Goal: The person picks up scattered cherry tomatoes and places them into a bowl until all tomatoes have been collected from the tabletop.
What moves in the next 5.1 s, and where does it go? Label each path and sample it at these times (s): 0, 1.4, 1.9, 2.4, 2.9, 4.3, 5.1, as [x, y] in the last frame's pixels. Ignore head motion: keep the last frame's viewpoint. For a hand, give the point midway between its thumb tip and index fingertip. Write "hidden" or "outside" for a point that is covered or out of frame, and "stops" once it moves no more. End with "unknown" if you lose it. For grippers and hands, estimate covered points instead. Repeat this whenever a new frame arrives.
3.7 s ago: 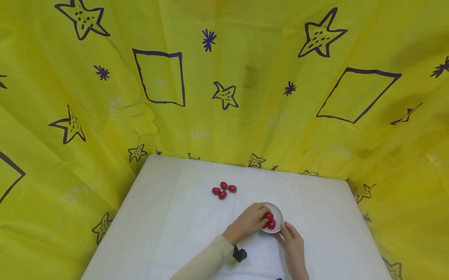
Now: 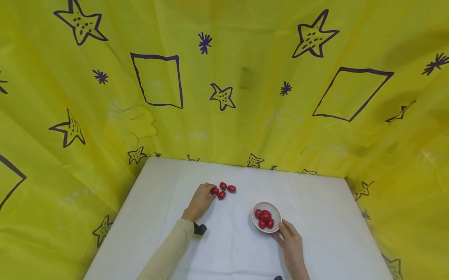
red cherry tomato: [215, 191] [234, 200] [248, 205] [258, 211] [265, 220] [267, 225] [267, 226]
left hand: [219, 192] [239, 201] [254, 207] [264, 212] [270, 222] [268, 221] [244, 198]

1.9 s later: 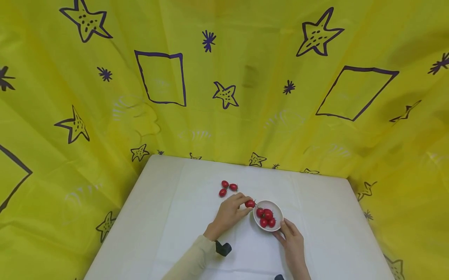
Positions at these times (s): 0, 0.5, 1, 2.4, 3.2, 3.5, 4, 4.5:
red cherry tomato: [250, 204] [260, 210] [267, 219] [269, 223] stops
left hand: [256, 206] [266, 211] [271, 220] [270, 219] [246, 197] [234, 192] [226, 193] [226, 194]

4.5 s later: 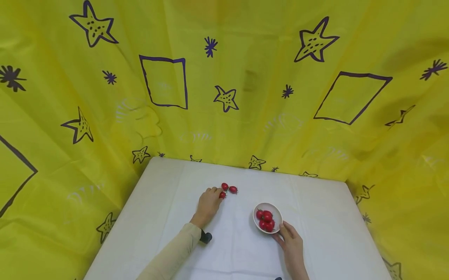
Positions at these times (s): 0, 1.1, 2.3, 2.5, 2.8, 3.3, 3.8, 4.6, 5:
red cherry tomato: [222, 195] [230, 199] [254, 210] [257, 212] [263, 219] [264, 222] stops
left hand: [225, 196] [235, 201] [259, 212] [262, 215] [267, 221] [268, 222] [267, 221] [267, 220] [265, 216]

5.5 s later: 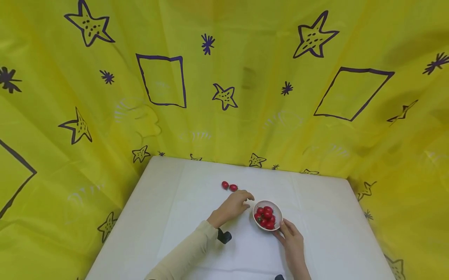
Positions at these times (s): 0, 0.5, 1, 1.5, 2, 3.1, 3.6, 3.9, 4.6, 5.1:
red cherry tomato: [225, 185] [226, 185] [226, 186] [226, 186] [226, 187] [237, 192] [249, 198] [253, 200] [263, 207] [266, 213]
left hand: [255, 204] [239, 189] [232, 185] [231, 188] [231, 189] [245, 193] [257, 200] [261, 202] [271, 210] [274, 217]

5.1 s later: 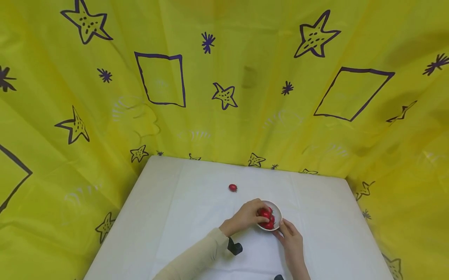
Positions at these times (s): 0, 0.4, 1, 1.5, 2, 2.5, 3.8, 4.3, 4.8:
left hand: [273, 217] [274, 219] [272, 220] [268, 216] [261, 208] [245, 192] [238, 190] [237, 193] [240, 195]

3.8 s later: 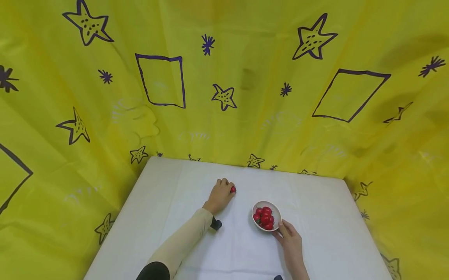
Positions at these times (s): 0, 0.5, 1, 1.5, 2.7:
red cherry tomato: [232, 189] [233, 191] [236, 194] [243, 194] [262, 206]
left hand: [238, 191] [236, 193] [239, 196] [247, 197] [267, 208]

